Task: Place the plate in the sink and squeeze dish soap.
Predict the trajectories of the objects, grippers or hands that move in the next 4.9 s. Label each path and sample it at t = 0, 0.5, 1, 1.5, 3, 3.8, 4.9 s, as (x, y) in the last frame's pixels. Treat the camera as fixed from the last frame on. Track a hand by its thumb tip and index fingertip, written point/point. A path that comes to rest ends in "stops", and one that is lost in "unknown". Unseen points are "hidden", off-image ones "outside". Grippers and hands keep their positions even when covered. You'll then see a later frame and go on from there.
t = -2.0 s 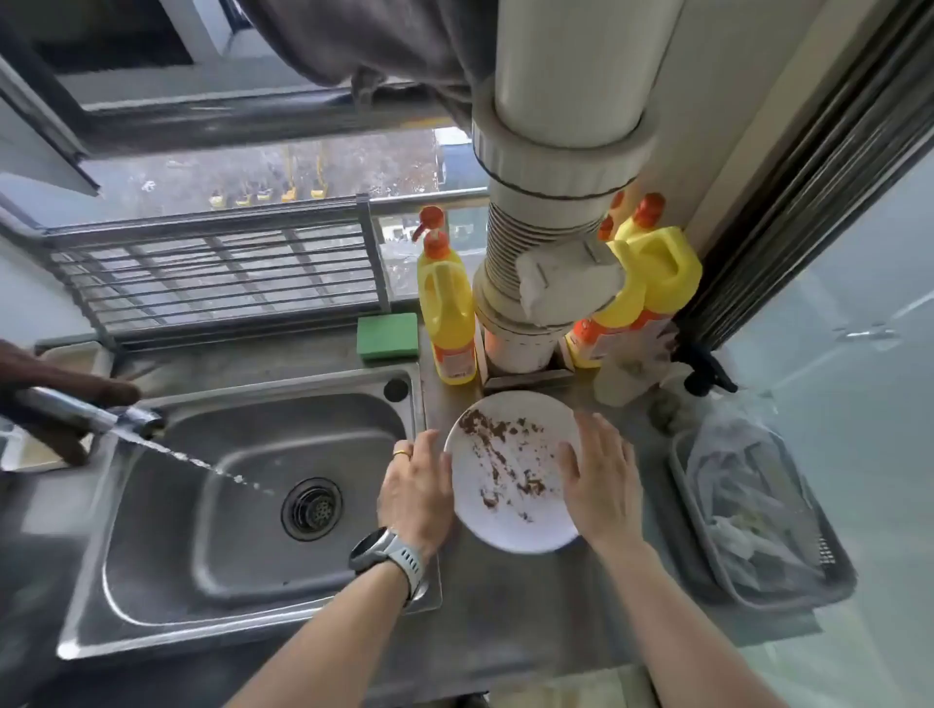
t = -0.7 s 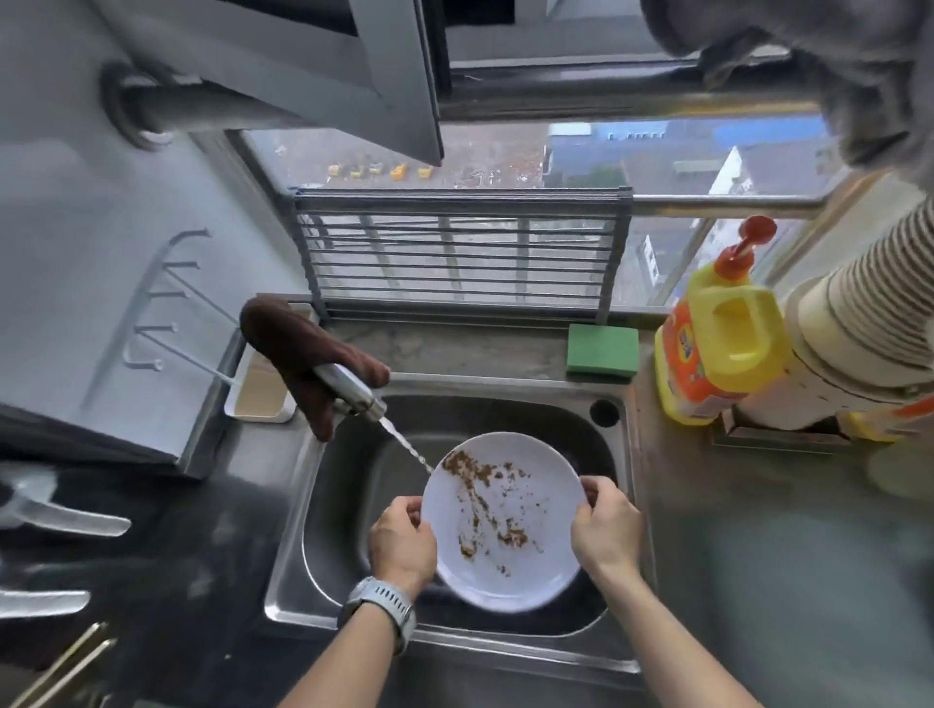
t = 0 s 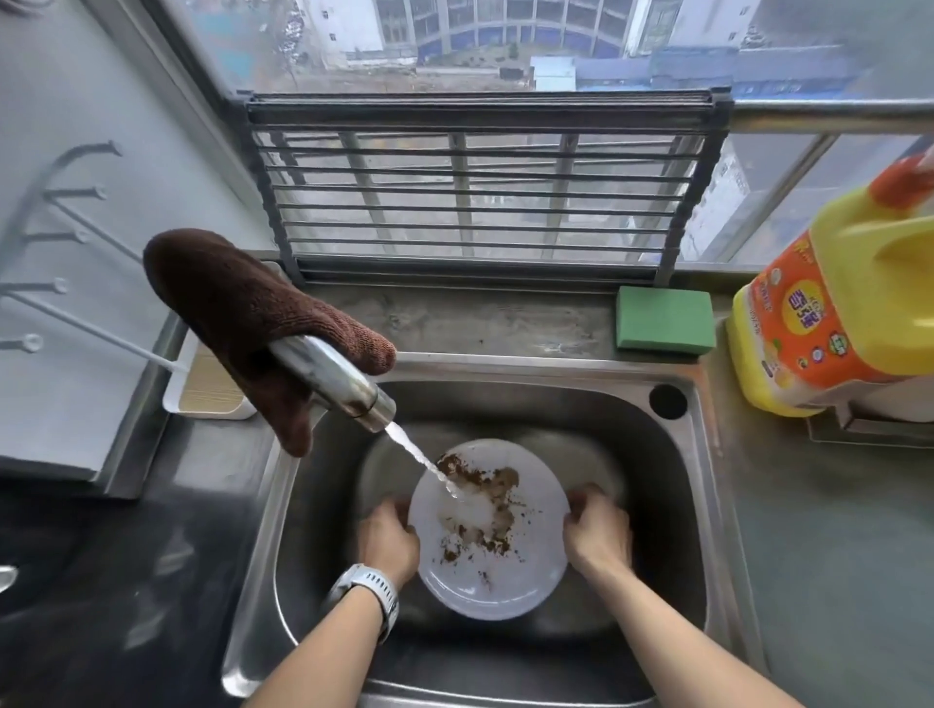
yellow dish soap pump bottle: (839, 307) (839, 307) (839, 307) (839, 307) (670, 513) (620, 582) (604, 555)
left hand: (415, 524)/(414, 507) (415, 534)/(413, 510) (441, 564)/(469, 607) (411, 499)/(428, 524) (735, 390)/(701, 345) (534, 512)/(557, 502) (542, 481)/(536, 482)
right hand: (567, 511)/(564, 501) (573, 518)/(575, 507) (662, 600)/(640, 635) (561, 472)/(564, 464) (781, 522)/(784, 433) (554, 482)/(569, 536) (554, 464)/(551, 500)

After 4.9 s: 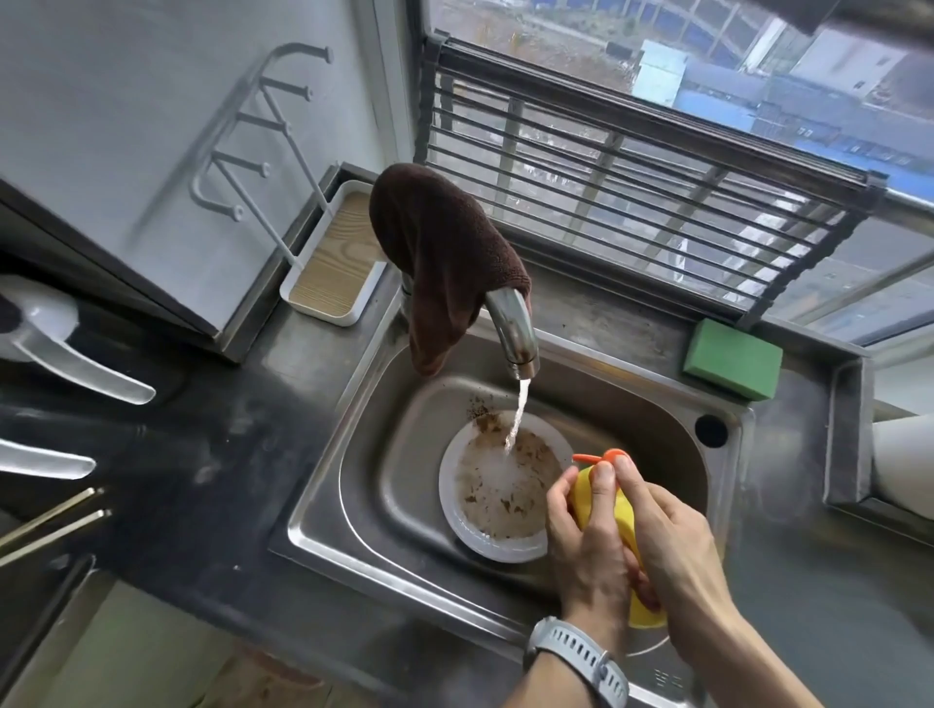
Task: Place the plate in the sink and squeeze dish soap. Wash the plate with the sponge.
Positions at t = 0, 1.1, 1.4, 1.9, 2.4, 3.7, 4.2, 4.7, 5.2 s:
yellow dish soap pump bottle: (616, 537) outside (925, 380) (912, 373) (926, 381) (824, 384) stops
green sponge: (733, 359) (733, 359) (762, 363) (743, 366) (736, 382) (536, 477) (467, 471) (477, 500) (491, 508)
left hand: (612, 461)/(589, 461) (913, 384)/(894, 374) (809, 390)/(798, 347) (784, 400)/(759, 337) (783, 420)/(755, 351) (439, 465)/(415, 455) (453, 472)/(448, 467) (457, 477)/(459, 480) (450, 480)/(453, 479)
right hand: (629, 451)/(604, 478) outside outside outside outside (538, 494)/(540, 448) (481, 482)/(474, 442) (483, 515)/(485, 482) (501, 518)/(495, 490)

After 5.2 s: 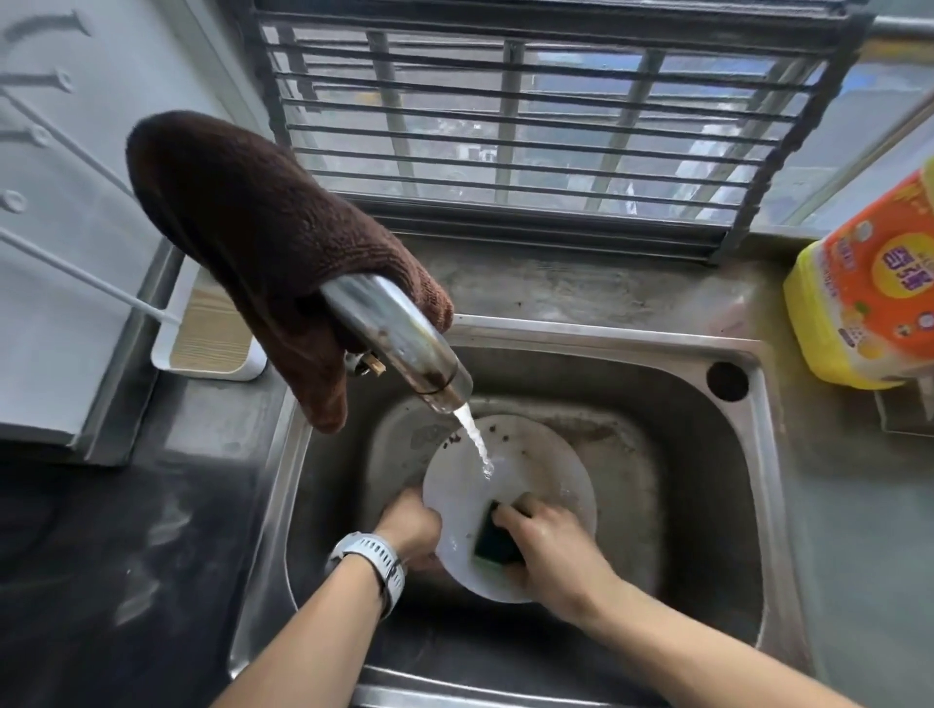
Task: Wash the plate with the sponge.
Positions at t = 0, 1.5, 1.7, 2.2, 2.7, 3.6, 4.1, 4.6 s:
white plate: (509, 508) (518, 513) (511, 505) (502, 492) (533, 501) (535, 508) (510, 491) (500, 493)
green sponge: (499, 536) (524, 538) (476, 449) (498, 444) (504, 423) (502, 500) (467, 478) (517, 440)
left hand: (441, 519)/(447, 514) (452, 520)/(467, 511) (443, 522)/(456, 508) (446, 501)/(451, 497) (455, 472)/(476, 486) (468, 503)/(456, 480) (453, 490)/(438, 470) (440, 497)/(426, 478)
right hand: (510, 552)/(495, 518) (523, 548)/(518, 499) (491, 463)/(481, 423) (504, 463)/(502, 425) (515, 443)/(513, 401) (504, 521)/(502, 461) (477, 486)/(471, 442) (518, 457)/(526, 420)

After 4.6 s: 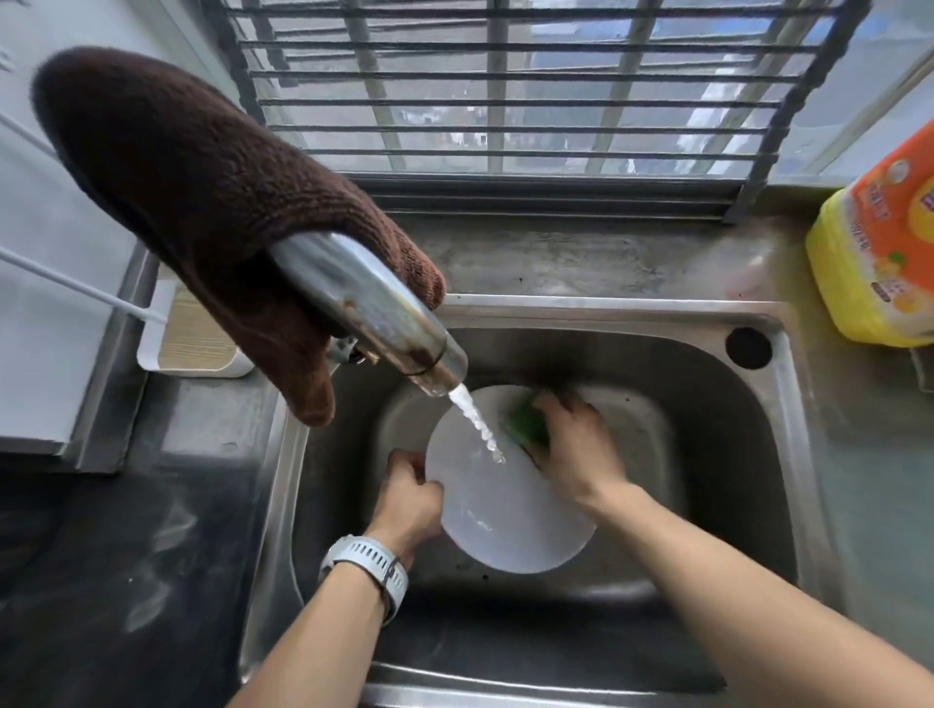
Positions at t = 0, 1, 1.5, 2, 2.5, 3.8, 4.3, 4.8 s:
white plate: (512, 479) (519, 468) (525, 488) (540, 478) (542, 500) (486, 470) (509, 487) (457, 460)
green sponge: (527, 423) (532, 418) (556, 499) (489, 471) (466, 448) (584, 461) (496, 444) (564, 432)
left hand: (449, 487)/(435, 467) (443, 438)/(459, 428) (433, 435)/(459, 459) (433, 447)/(455, 458) (415, 456)/(446, 460) (427, 488)/(484, 494) (490, 481)/(495, 484) (431, 486)/(439, 469)
right hand: (529, 441)/(535, 402) (532, 440)/(537, 389) (556, 525)/(556, 460) (492, 500)/(485, 431) (470, 479)/(464, 406) (547, 425)/(568, 426) (462, 448)/(482, 387) (544, 416)/(557, 412)

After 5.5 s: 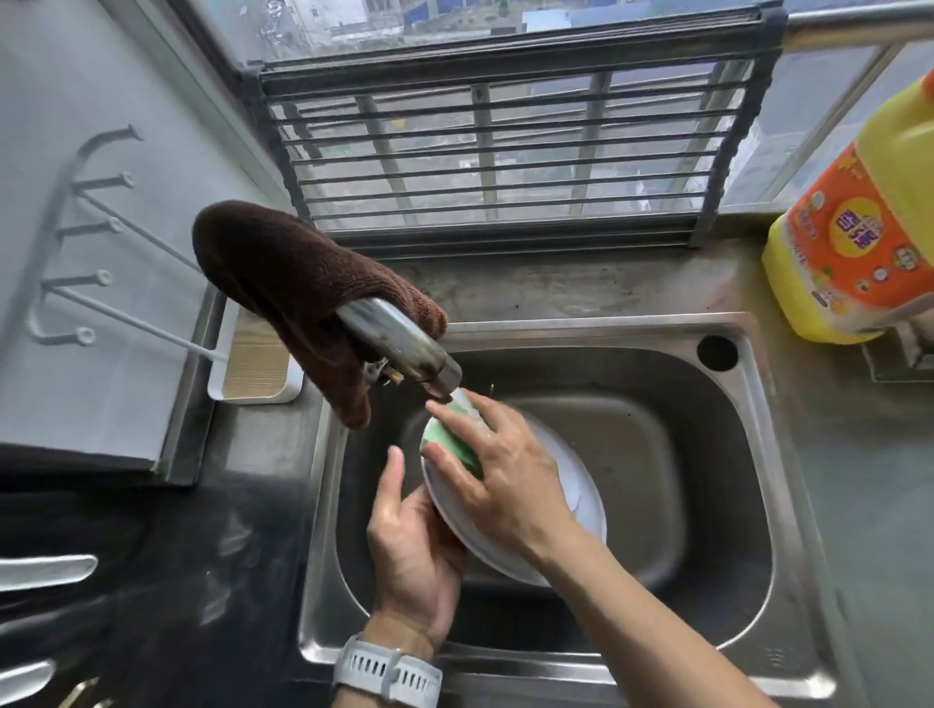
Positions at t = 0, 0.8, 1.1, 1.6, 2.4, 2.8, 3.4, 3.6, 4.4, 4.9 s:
white plate: (515, 489) (531, 489) (549, 493) (558, 456) (524, 471) (518, 490) (488, 484) (518, 501) (466, 498) (481, 487)
green sponge: (450, 439) (496, 405) (465, 441) (597, 485) (636, 511) (473, 447) (521, 455) (463, 456) (507, 444) (540, 425)
left hand: (412, 451)/(480, 445) (460, 460)/(483, 461) (463, 469)/(495, 465) (538, 517)/(557, 500) (466, 478)/(465, 476) (431, 455)/(456, 510) (400, 456)/(441, 483) (424, 466)/(453, 486) (391, 466)/(429, 506) (425, 475)/(426, 481)
right hand: (435, 445)/(434, 405) (480, 410)/(494, 388) (452, 455)/(453, 409) (603, 405)/(559, 444) (586, 473)/(597, 471) (467, 472)/(470, 427) (516, 471)/(522, 434) (461, 472)/(462, 426) (510, 427)/(496, 468) (511, 438)/(542, 416)

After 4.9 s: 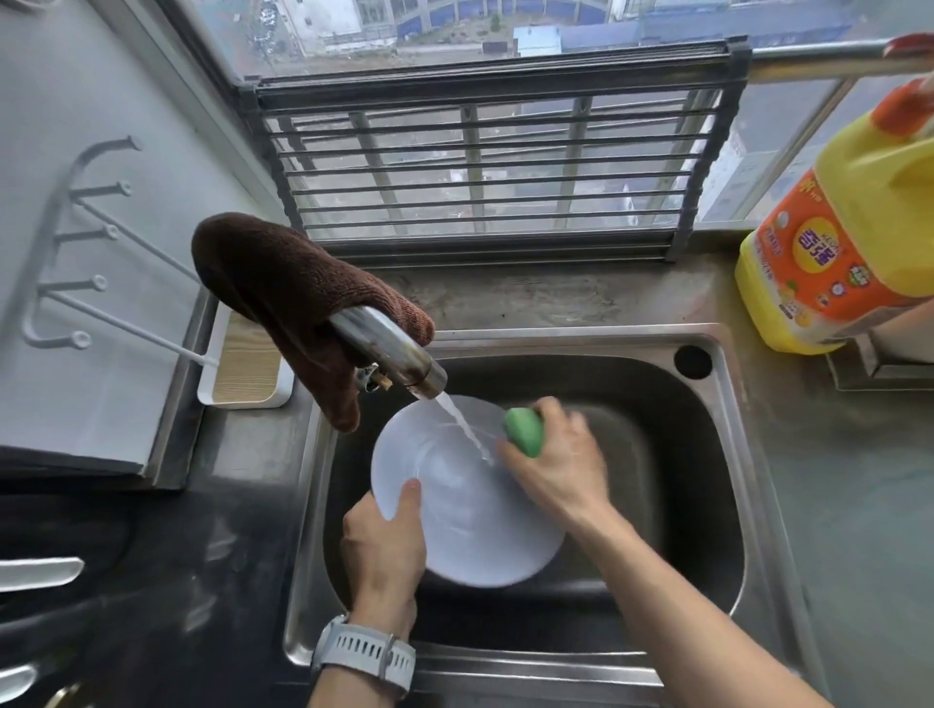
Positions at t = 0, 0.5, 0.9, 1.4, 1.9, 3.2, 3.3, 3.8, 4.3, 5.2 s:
white plate: (467, 491) (505, 468) (472, 478) (430, 498) (440, 502) (488, 511) (489, 506) (505, 518) (513, 501) (470, 501)
green sponge: (524, 431) (624, 451) (625, 495) (465, 449) (477, 433) hidden hidden (622, 515) (622, 515) (577, 477)
left hand: (413, 478)/(413, 485) (453, 455)/(449, 462) (414, 442)/(432, 466) (370, 479)/(384, 489) (372, 480)/(392, 491) (442, 476)/(429, 489) (417, 464)/(425, 489) (411, 467)/(445, 495) (413, 462)/(447, 473) (403, 460)/(436, 494)
right hand: (496, 443)/(526, 422) (587, 457)/(592, 429) (602, 455)/(595, 472) (447, 419)/(438, 448) (464, 409)/(465, 444) (603, 493)/(623, 453) (611, 466)/(623, 438) (479, 506)/(493, 444) (439, 497)/(436, 438) (558, 505)/(590, 448)

